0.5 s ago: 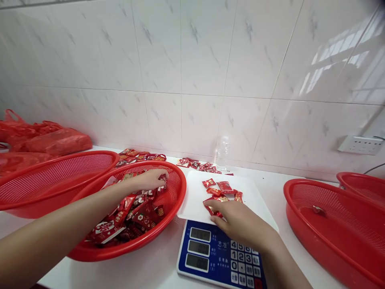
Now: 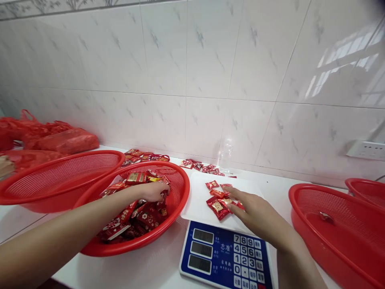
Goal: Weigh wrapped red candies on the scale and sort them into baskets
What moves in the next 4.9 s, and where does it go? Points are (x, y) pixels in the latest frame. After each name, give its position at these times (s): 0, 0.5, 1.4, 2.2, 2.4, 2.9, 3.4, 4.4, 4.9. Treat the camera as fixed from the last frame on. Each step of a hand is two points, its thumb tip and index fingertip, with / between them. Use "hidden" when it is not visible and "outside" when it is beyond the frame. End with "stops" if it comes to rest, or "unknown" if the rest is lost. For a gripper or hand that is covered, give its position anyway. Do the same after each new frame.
handful of red wrapped candies: (226, 197) (227, 197) (236, 198) (224, 194) (220, 196) (218, 188) (263, 167) (318, 224) hidden
handful of red wrapped candies: (215, 201) (215, 201) (225, 205) (219, 201) (220, 198) (238, 192) (231, 201) (214, 198) hidden
left hand: (162, 200)/(168, 196) (166, 220)/(169, 219) (244, 211)/(234, 186) (208, 195)/(205, 182) (208, 208)/(205, 187) (208, 203)/(206, 186) (207, 204)/(205, 188) (207, 204)/(205, 188) (176, 180)/(179, 175)
right hand: (230, 201)/(223, 188) (239, 204)/(229, 188) (253, 194)/(248, 175) (223, 202)/(222, 180) (213, 209)/(215, 182) (212, 192)/(213, 183) (248, 168)/(252, 161) (208, 202)/(208, 197) unknown

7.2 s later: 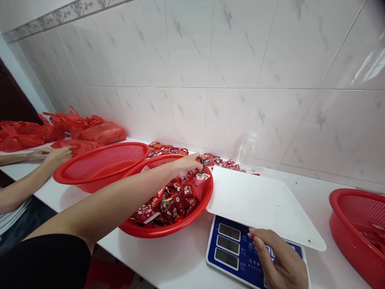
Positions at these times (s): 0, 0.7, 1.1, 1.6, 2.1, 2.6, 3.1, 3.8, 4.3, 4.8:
bunch of red candy packets: (203, 169) (239, 196) (239, 196) (239, 196) (239, 196) (239, 196) (249, 201) (240, 194) stops
dark red candy packets: hidden hidden (192, 199) (197, 172) (228, 182) (247, 190) (260, 194) stops
red and white candy packet: hidden hidden hidden hidden hidden hidden hidden hidden (195, 186) (218, 170)
left hand: (200, 174)/(205, 164) (201, 190)/(204, 183) (188, 212)/(194, 204) (196, 179)/(193, 177) (234, 179)/(232, 174) (252, 177)/(248, 170) (265, 198)/(259, 184) (194, 200)/(197, 194) (194, 191)/(194, 191) (221, 165)/(220, 166)

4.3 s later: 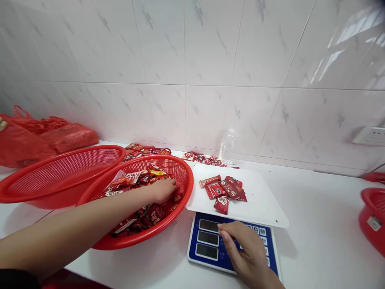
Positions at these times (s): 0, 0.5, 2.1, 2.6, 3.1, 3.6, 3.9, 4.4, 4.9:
bunch of red candy packets: (216, 191) (216, 191) (216, 191) (216, 191) (216, 191) (202, 176) (199, 178) (231, 178) (323, 204)
dark red candy packets: (234, 189) (234, 189) (216, 177) (304, 179) (327, 199) (367, 235) (367, 235) (367, 235) hidden
red and white candy packet: (175, 189) (196, 170) hidden hidden hidden hidden hidden hidden hidden
left hand: (174, 194)/(175, 193) (198, 165)/(198, 165) (189, 239)/(192, 224) unknown
right hand: (225, 234)/(219, 232) (225, 234)/(218, 231) (227, 182)/(220, 178) (303, 183)/(303, 177) (294, 191)/(297, 178) (207, 178)/(210, 168) (201, 184)/(202, 177) (236, 183)/(234, 177) (325, 202)/(329, 195)

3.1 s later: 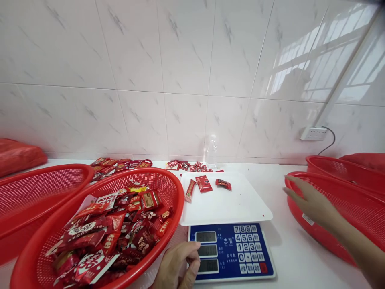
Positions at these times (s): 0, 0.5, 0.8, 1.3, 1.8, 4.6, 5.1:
bunch of red candy packets: (205, 185) (193, 188) (190, 192) (223, 187) (298, 196) hidden hidden
dark red candy packets: (304, 191) (335, 213) stops
bunch of red and orange candies: hidden hidden hidden hidden hidden (198, 184) (223, 198)
left hand: (195, 264)/(198, 246) (194, 262)/(197, 245) (195, 263)/(199, 245) (197, 262)/(203, 250) (200, 264)/(206, 252) (206, 188)/(202, 182) (178, 185)/(180, 181)
right hand: (275, 187)/(274, 175) (198, 188)/(199, 177) (192, 196)/(192, 187) (227, 188)/(224, 182) (297, 192)/(298, 186) unknown

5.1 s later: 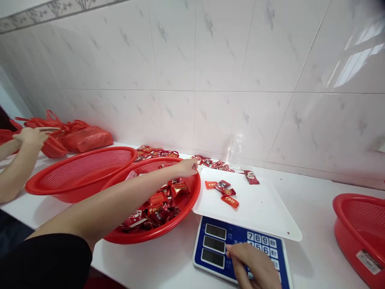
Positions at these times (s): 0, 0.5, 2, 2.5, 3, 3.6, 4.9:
bunch of red and orange candies: (224, 191) (224, 191) (224, 191) (224, 191) (224, 191) (224, 191) (247, 190)
small red wrapped candy: hidden hidden hidden (183, 196) (182, 194) (186, 167) hidden
left hand: (196, 175)/(199, 172) (181, 194)/(183, 190) (233, 166)/(231, 167) (186, 201)/(186, 196) (183, 199)/(182, 192) (186, 173)/(188, 169) (252, 200)/(250, 191)

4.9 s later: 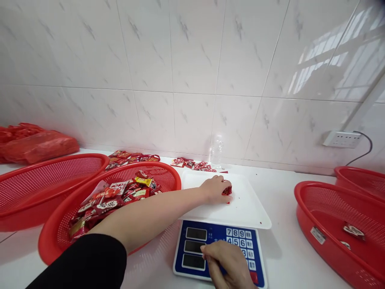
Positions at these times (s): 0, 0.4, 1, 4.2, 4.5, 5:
bunch of red and orange candies: (226, 190) (215, 177) (218, 203) hidden hidden hidden
left hand: (231, 200)/(230, 191) (217, 179)/(223, 177) (223, 205)/(222, 197) unknown

